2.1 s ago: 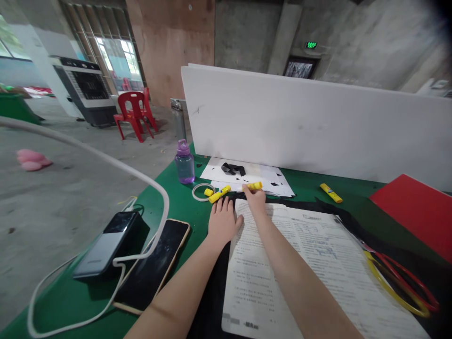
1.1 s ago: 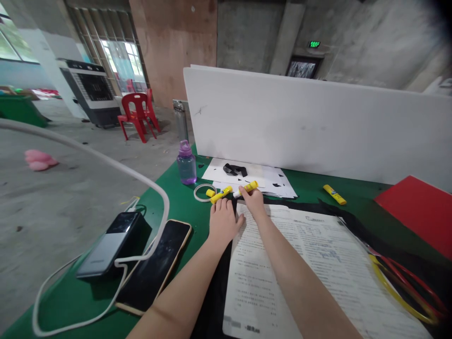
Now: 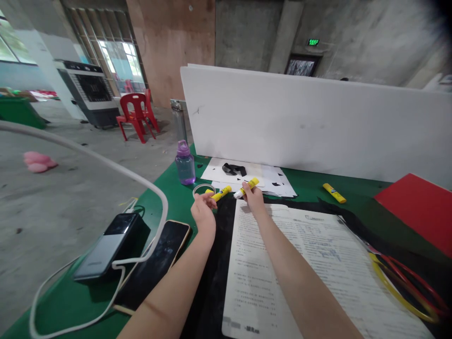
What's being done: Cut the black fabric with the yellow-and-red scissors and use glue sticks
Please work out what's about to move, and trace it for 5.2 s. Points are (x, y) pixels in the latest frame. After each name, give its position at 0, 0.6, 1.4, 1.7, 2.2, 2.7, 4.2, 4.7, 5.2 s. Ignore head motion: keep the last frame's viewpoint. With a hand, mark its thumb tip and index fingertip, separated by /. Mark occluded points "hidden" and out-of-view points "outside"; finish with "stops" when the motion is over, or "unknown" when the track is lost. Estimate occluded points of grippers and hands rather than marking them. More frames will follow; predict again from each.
uncapped yellow glue stick: (247, 187) (243, 189) (243, 190) (243, 190) (253, 186) (251, 185) (235, 196) (245, 188) (237, 193)
left hand: (197, 193)/(215, 196) (231, 206)/(233, 208) (231, 211)/(230, 208) (231, 211)/(230, 207) (232, 211)/(230, 202) (252, 223)/(252, 206) (252, 224)/(251, 209) stops

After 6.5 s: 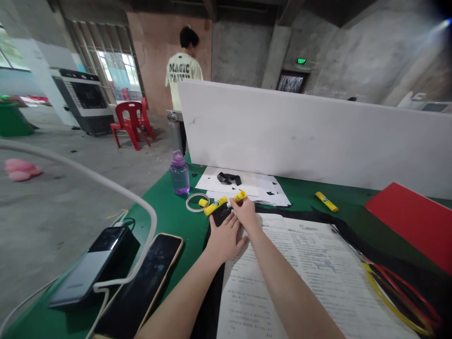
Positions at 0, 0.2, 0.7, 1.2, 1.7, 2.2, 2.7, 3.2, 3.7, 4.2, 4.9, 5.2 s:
uncapped yellow glue stick: (237, 199) (247, 195) (251, 198) (242, 197) (260, 196) (249, 196) (265, 194) (247, 195) (256, 194) (266, 194) (257, 192) (255, 193)
right hand: (231, 199)/(235, 202) (240, 194)/(242, 199) (248, 194)/(248, 198) (237, 197)/(240, 200) (254, 192)/(252, 198) (245, 197)/(248, 198) (260, 190)/(260, 189) (242, 200)/(244, 190) (249, 196)/(254, 189) (258, 194)/(265, 189) (253, 191)/(254, 185) (252, 191)/(251, 186)

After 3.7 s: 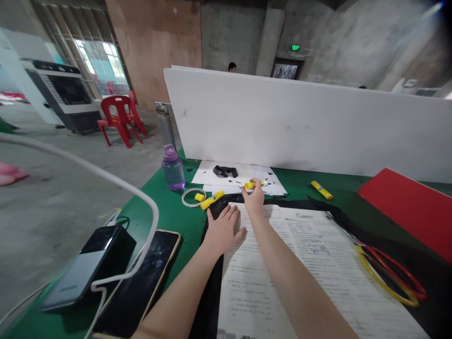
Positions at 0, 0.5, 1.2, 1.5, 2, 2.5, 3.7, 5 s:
uncapped yellow glue stick: (252, 186) (262, 185) (253, 183) (251, 185) (240, 189) (232, 195) (220, 199) (232, 192)
left hand: (245, 228)/(242, 211) (245, 228)/(242, 211) (213, 206)/(215, 202) (214, 206)/(214, 197) (244, 227)/(247, 224) (235, 241)/(230, 220) stops
right hand: (245, 188)/(250, 181) (254, 186)/(261, 181) (249, 182)/(250, 177) (248, 182)/(247, 178) (241, 181)/(237, 190) (230, 187)/(231, 197) (217, 202)/(216, 199) (230, 189)/(227, 192)

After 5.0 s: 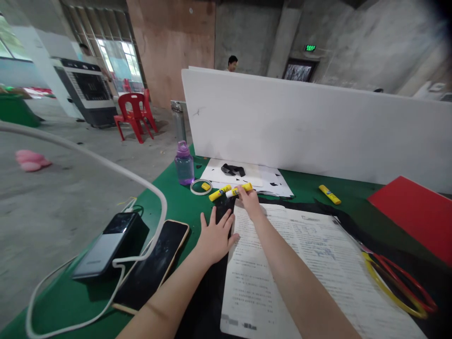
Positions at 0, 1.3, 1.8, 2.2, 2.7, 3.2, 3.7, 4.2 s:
uncapped yellow glue stick: (239, 189) (237, 192) (228, 197) (245, 186) (240, 194) (237, 194) (258, 184) (243, 186)
right hand: (238, 187)/(235, 189) (237, 187)/(233, 190) (225, 201)/(222, 194) (245, 181)/(242, 187) (238, 186)/(238, 194) (233, 190)/(235, 196) (256, 180)/(252, 180) (239, 190)/(238, 183)

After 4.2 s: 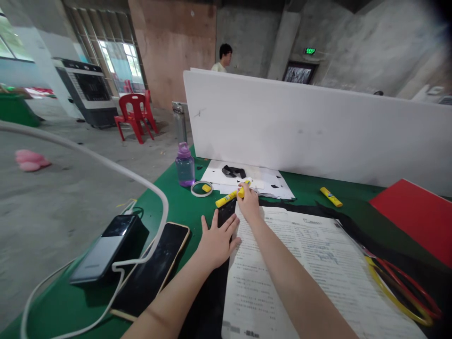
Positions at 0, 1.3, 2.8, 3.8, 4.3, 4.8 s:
uncapped yellow glue stick: (244, 188) (234, 190) (236, 189) (252, 185) (237, 197) (230, 199)
capped yellow glue stick: (227, 199) (219, 203) (206, 198) stops
left hand: (241, 237)/(241, 218) (211, 210)/(214, 202) (207, 205)/(204, 200) (238, 223)/(244, 211) (247, 240)/(249, 226) (247, 241)/(248, 226)
right hand: (240, 193)/(239, 185) (228, 200)/(225, 187) (231, 198)/(228, 186) (253, 184)/(249, 180) (236, 189)/(236, 198) (228, 197)/(227, 199)

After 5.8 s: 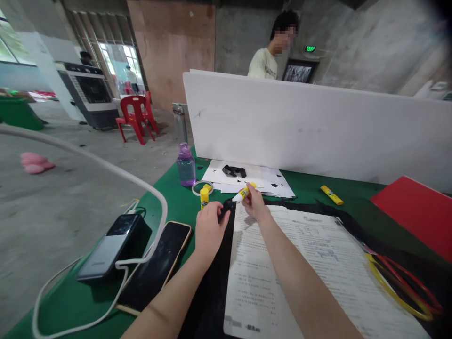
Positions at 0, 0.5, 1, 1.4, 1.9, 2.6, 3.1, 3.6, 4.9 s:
uncapped yellow glue stick: (244, 192) (241, 195) (245, 192) (246, 192) (250, 181) (271, 182) (297, 188) (302, 192) (305, 194)
left hand: (227, 212)/(224, 209) (226, 210)/(228, 213) (191, 201)/(190, 200) (185, 204)/(181, 195) (245, 234)/(253, 224) (247, 243)/(254, 235) (231, 225)/(243, 225) (231, 219)/(239, 214) (247, 237)/(247, 224)
right hand: (247, 183)/(243, 192) (243, 185)/(237, 195) (248, 182)/(243, 191) (250, 181)/(244, 190) (255, 180)/(251, 177) (264, 184)/(269, 179) (290, 190)/(296, 187) (294, 193)/(300, 191) (254, 210)/(251, 213)

